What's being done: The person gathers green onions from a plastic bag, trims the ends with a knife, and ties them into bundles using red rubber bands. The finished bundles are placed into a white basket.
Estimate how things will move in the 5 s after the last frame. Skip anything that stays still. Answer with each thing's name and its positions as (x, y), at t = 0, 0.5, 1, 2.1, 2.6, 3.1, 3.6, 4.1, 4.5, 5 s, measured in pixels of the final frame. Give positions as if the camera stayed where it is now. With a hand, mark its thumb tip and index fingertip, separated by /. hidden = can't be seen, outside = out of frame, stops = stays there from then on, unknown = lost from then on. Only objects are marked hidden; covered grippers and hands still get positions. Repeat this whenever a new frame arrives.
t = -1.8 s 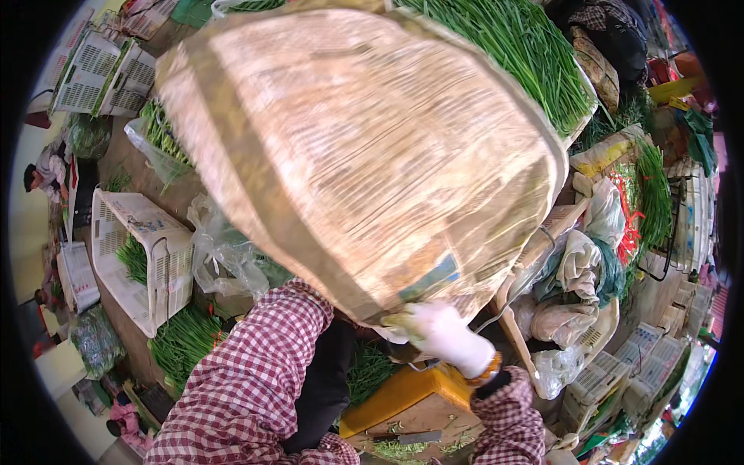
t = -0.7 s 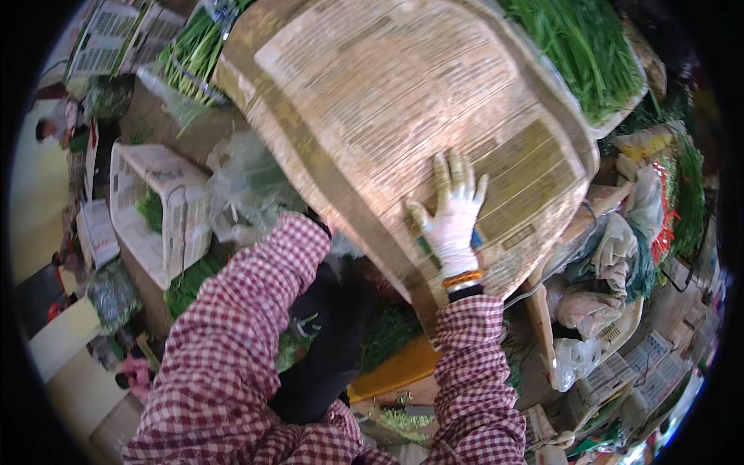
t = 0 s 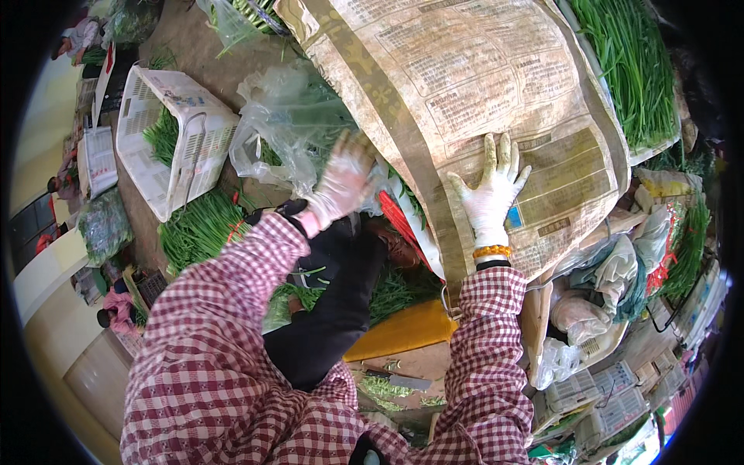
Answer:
printed beige woven sack: (482, 99) (478, 93) (485, 95) (526, 123) (537, 125) (513, 117) (524, 132) (522, 130) (513, 123) (504, 122)
metal basket handle: (585, 266) (585, 266) (585, 266) (585, 266) (585, 266) (585, 266) (585, 266) (546, 299) (563, 277) (562, 276)
left hand: (377, 176)/(372, 145) (382, 153)/(380, 126) (345, 55)/(314, 42) (500, 91)/(513, 67) (509, 97)/(523, 72) (485, 77)/(499, 58) (512, 94)/(547, 93) (481, 255)/(520, 252) (480, 234)/(507, 231) (487, 253)/(521, 245)
right hand: (448, 175)/(490, 134) (443, 173)/(485, 135) (433, 175)/(473, 135) (539, 258)/(543, 238) (556, 255)/(548, 222) (528, 237)/(560, 247) (496, 259)/(505, 264) (506, 267)/(522, 274) (512, 260)/(519, 242) (555, 236)/(558, 232)

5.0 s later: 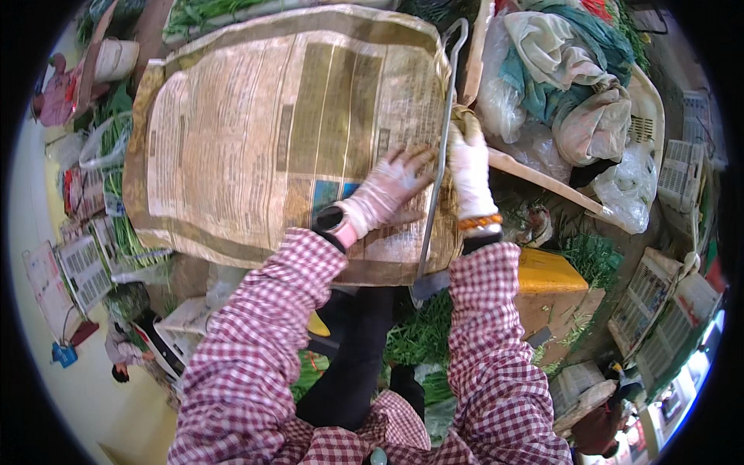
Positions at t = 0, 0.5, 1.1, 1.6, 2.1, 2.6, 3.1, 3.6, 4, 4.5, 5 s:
printed beige woven sack: (285, 139) (286, 142) (287, 148) (277, 154) (265, 145) (264, 145) (265, 146) (289, 146) (293, 139) (306, 128) (317, 127)
metal basket handle: (443, 157) (443, 157) (443, 157) (443, 157) (443, 157) (443, 157) (443, 157) (443, 157) (443, 157) (440, 151) (435, 133)
left hand: (419, 212)/(433, 170) (353, 218)/(352, 180) (286, 188)/(255, 163) (251, 183)/(226, 176) (243, 198)/(224, 210) (243, 201)/(221, 209) (265, 92)/(248, 70) (272, 94)/(257, 72) (313, 127)/(291, 95) (420, 96)/(451, 62) (440, 112)/(447, 72)
right hand: (449, 122)/(453, 112) (360, 202)/(360, 180) (371, 195)/(368, 182) (364, 200)/(361, 179) (312, 220)/(294, 183) (265, 135)/(243, 99) (283, 120)/(284, 81) (275, 116)/(281, 76) (374, 120)/(385, 83) (426, 164)/(440, 150) (406, 167)/(426, 146)

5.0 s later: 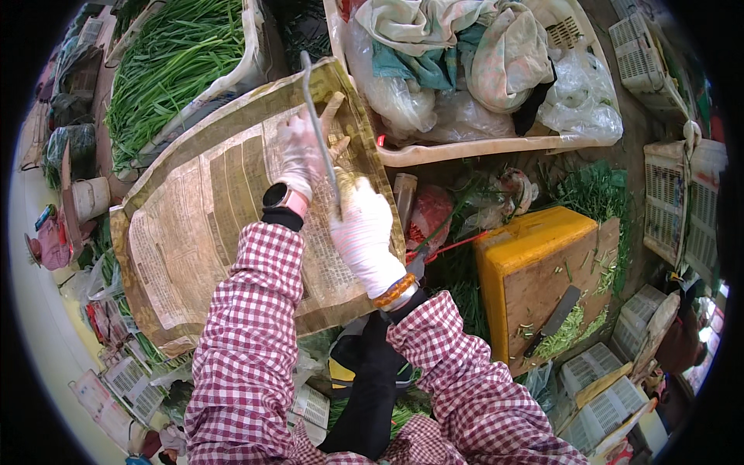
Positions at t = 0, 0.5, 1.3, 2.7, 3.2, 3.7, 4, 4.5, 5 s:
printed beige woven sack: (244, 209) (256, 204) (296, 257) stops
metal basket handle: (328, 169) (329, 218) stops
steel thermos bottle: (403, 203) (403, 203) (403, 203) (405, 240) (492, 267) (534, 333) (504, 339) (504, 312) (475, 336)
beige thermos lid: hidden (397, 242) (397, 242) (402, 270) (490, 306) (564, 367) (535, 400) (523, 415) (515, 399)
left hand: (344, 140)/(332, 101) (300, 233)/(286, 202) (378, 354)/(390, 339) (390, 250)/(411, 256) (477, 283)/(495, 282) (527, 369)/(560, 340) (505, 364)/(539, 357) (519, 358)/(533, 331) (485, 373)/(517, 343)
right hand: (328, 209)/(338, 180) (328, 239)/(341, 197) (434, 331)/(436, 322) (435, 295)/(451, 274) (478, 308)/(507, 303) (548, 376)/(581, 355) (520, 403)/(556, 394) (502, 406)/(540, 423) (500, 409)/(537, 391)

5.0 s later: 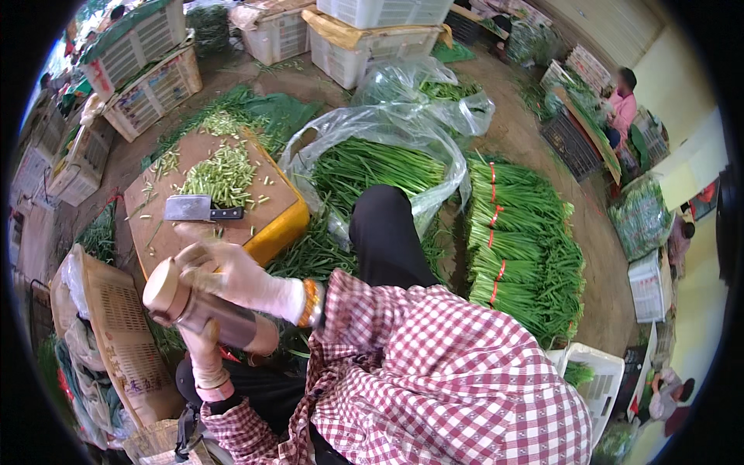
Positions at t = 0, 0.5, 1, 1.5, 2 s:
steel thermos bottle: (223, 322) (249, 344) (242, 338) (224, 311) (226, 368)
beige thermos lid: (166, 288) (200, 308) (206, 305) (202, 292) (229, 247)
left hand: (210, 317)/(184, 283) (240, 345)/(237, 312) (275, 333)/(236, 280) (262, 301)/(205, 278) (288, 358)/(236, 313)
right hand: (185, 300)/(176, 233) (219, 344)/(159, 275) (224, 332)/(181, 252) (207, 320)/(202, 220) (249, 252)/(209, 184)

